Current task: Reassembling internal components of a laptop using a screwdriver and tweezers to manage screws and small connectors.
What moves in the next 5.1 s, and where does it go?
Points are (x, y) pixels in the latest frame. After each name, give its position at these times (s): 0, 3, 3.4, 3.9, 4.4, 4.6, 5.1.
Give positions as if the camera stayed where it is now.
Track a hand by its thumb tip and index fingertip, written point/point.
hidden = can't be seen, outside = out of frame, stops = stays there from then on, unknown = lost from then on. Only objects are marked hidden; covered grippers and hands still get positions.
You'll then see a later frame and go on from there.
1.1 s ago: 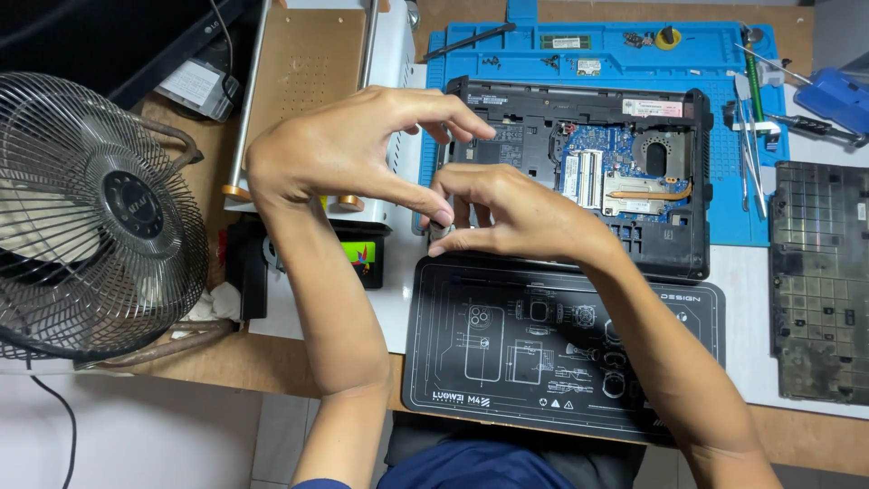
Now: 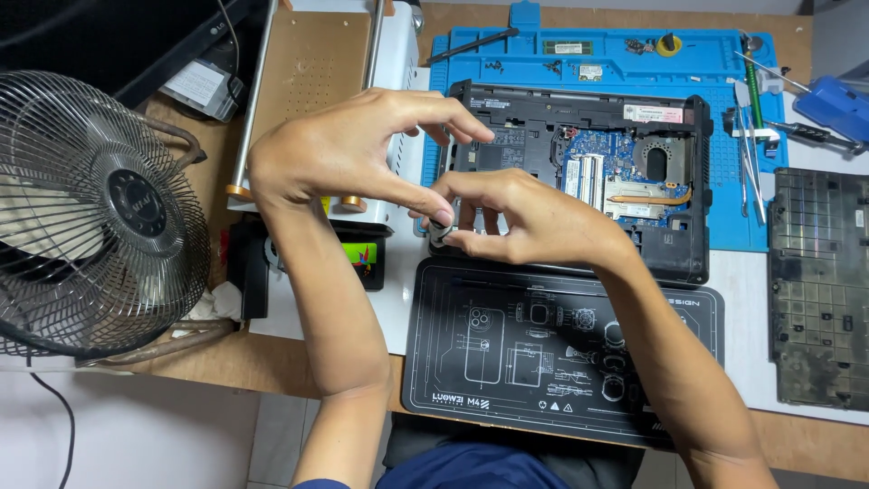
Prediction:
right hand: (445, 238)/(435, 230) (481, 328)/(517, 296) (431, 254)/(455, 224) (427, 253)/(428, 228) (425, 251)/(423, 222) (433, 247)/(429, 221) (436, 241)/(446, 219)

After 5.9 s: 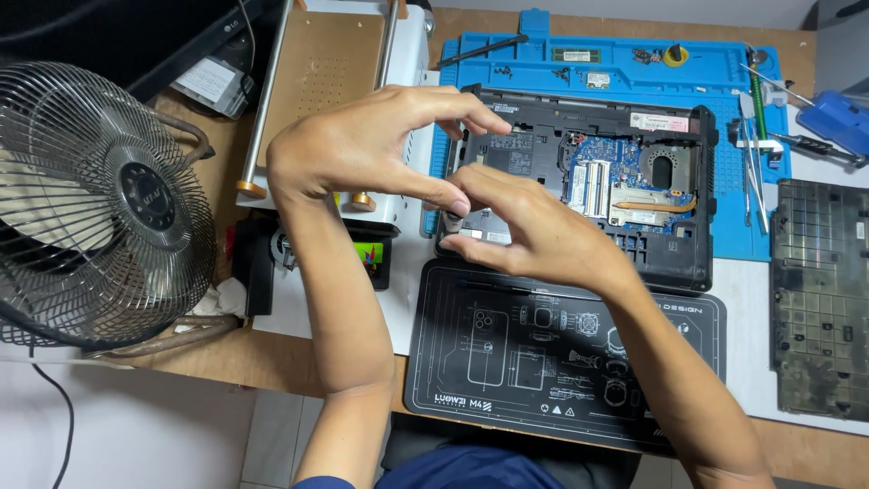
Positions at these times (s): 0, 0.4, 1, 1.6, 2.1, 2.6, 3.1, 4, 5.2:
white and black screwdriver: (452, 220) (452, 220) (449, 220) (450, 218) (449, 215) (451, 211) (533, 149) (689, 75) (641, 147)
tiny screw: hidden hidden hidden hidden hidden hidden hidden (558, 131) (541, 137)
left hand: (467, 211)/(506, 134) (466, 210)/(507, 133) (463, 211)/(502, 134) (460, 212)/(502, 133) (461, 211)/(501, 132) (466, 196)/(495, 124) (486, 181)/(502, 114) (538, 147)/(526, 146) (532, 141)/(520, 146)
right hand: (444, 243)/(452, 219) (442, 246)/(456, 222) (447, 237)/(450, 219) (436, 248)/(448, 216) (442, 238)/(452, 216) (444, 234)/(447, 208) (520, 173)/(523, 134) (694, 70)/(764, 25) (652, 146)/(688, 190)

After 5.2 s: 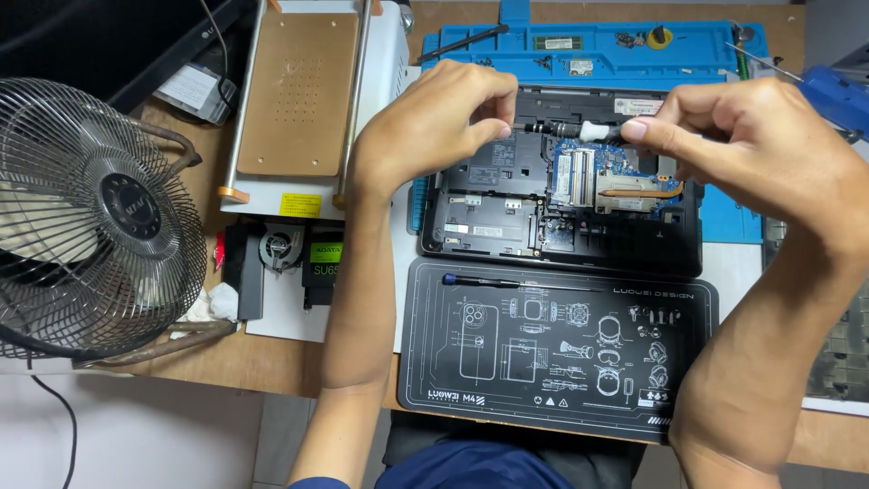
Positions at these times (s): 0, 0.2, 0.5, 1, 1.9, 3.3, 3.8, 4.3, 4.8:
white and black screwdriver: (618, 133) (626, 136) (633, 129) (644, 118) (711, 98) (743, 157) (703, 169) stops
metal tweezers: hidden hidden hidden hidden hidden hidden (733, 135) (734, 147) (825, 163)
tiny screw: (516, 128) (527, 129) (535, 123) (533, 107) hidden hidden hidden hidden hidden
left hand: (508, 132)/(496, 138) (523, 135)/(515, 139) (534, 130)/(526, 132) (530, 107)/(536, 114) (513, 77)/(496, 61) (528, 91)/(524, 83) (524, 98)/(520, 89) stops
right hand: (627, 131)/(667, 174) (628, 141)/(653, 177) (638, 138)/(658, 156) (649, 125)/(670, 145) (712, 103)/(737, 130) (736, 173)/(745, 148) (730, 170)/(731, 158) (752, 183)/(763, 150) (817, 183)/(794, 188)

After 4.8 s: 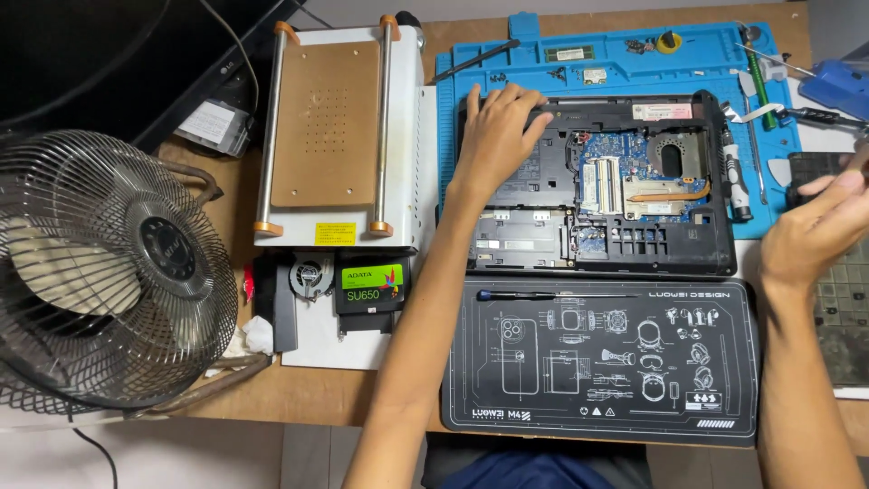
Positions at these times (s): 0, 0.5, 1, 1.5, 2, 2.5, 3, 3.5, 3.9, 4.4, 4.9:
metal tweezers: (858, 158) (824, 167) (656, 187) (622, 207) (664, 211) (654, 209) (649, 214) (657, 209) (651, 210) (649, 213) (646, 216)
left hand: (549, 117)/(544, 104) (548, 119)/(543, 103) (549, 119)/(544, 102) (587, 109)/(586, 109) (587, 243)/(587, 238) (581, 247)/(574, 247) (581, 243)/(574, 246) (582, 245)/(579, 245) stops
right hand: (855, 179)/(830, 184) (805, 189)/(815, 166) (693, 203)/(686, 184) (664, 232)/(641, 202) (674, 218)/(670, 202) (663, 218)/(663, 202) (658, 222)/(658, 206) (666, 216)/(666, 200) (663, 216)/(662, 201) (657, 218)/(656, 205) (657, 221)/(655, 208)

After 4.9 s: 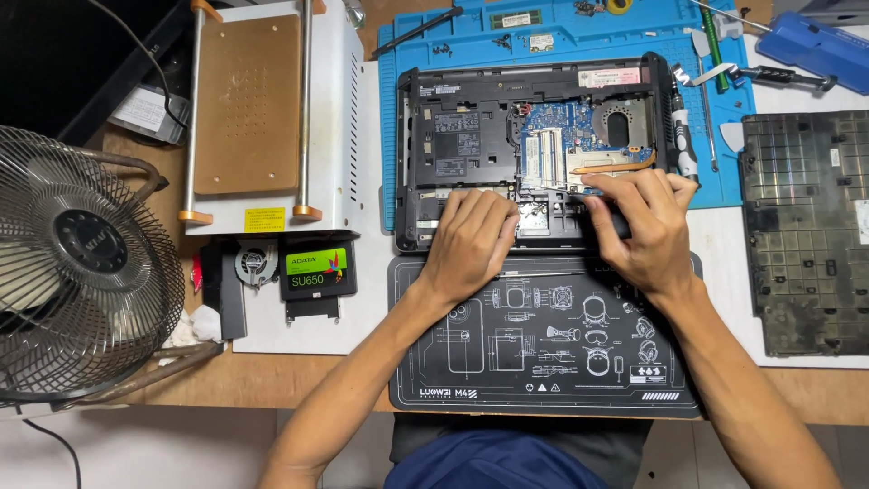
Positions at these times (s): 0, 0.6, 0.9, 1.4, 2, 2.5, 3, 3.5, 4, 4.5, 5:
metal tweezers: (577, 190) (575, 190) (576, 191) (571, 191) (564, 195) (569, 189) (559, 194) (560, 192) (571, 201) (560, 196) (560, 194)
left hand: (515, 215)/(513, 219) (508, 215)/(508, 218) (500, 221)/(509, 221) (488, 210)/(498, 224) (505, 209)/(510, 210) (503, 215)/(505, 218) (516, 223)/(515, 210) (526, 212)/(521, 212) (512, 216)/(512, 215) stops
right hand: (588, 195)/(585, 181) (588, 195)/(585, 182) (589, 195)/(587, 185) (589, 195)/(588, 186) (582, 201)/(582, 188) (590, 194)/(589, 182) (577, 203)/(583, 189) (579, 203)/(581, 184) (591, 210)/(594, 198) (587, 203)/(586, 192) (584, 207)/(586, 191)

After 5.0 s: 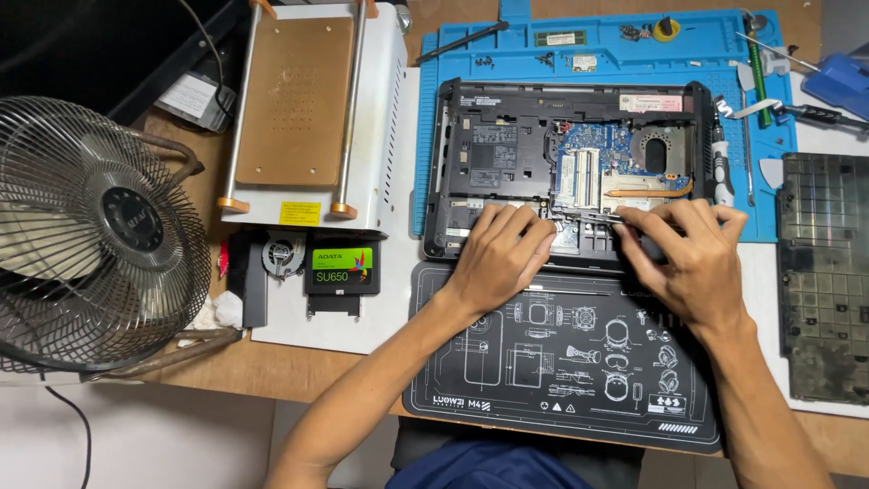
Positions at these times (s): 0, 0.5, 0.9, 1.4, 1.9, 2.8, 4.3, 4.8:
metal tweezers: (595, 216) (588, 236) (587, 231) stops
right hand: (619, 231)/(623, 215) (606, 244)/(607, 229) (607, 239)/(607, 222) (608, 236)/(606, 221) (609, 233)/(611, 214) (608, 237)/(607, 220) stops

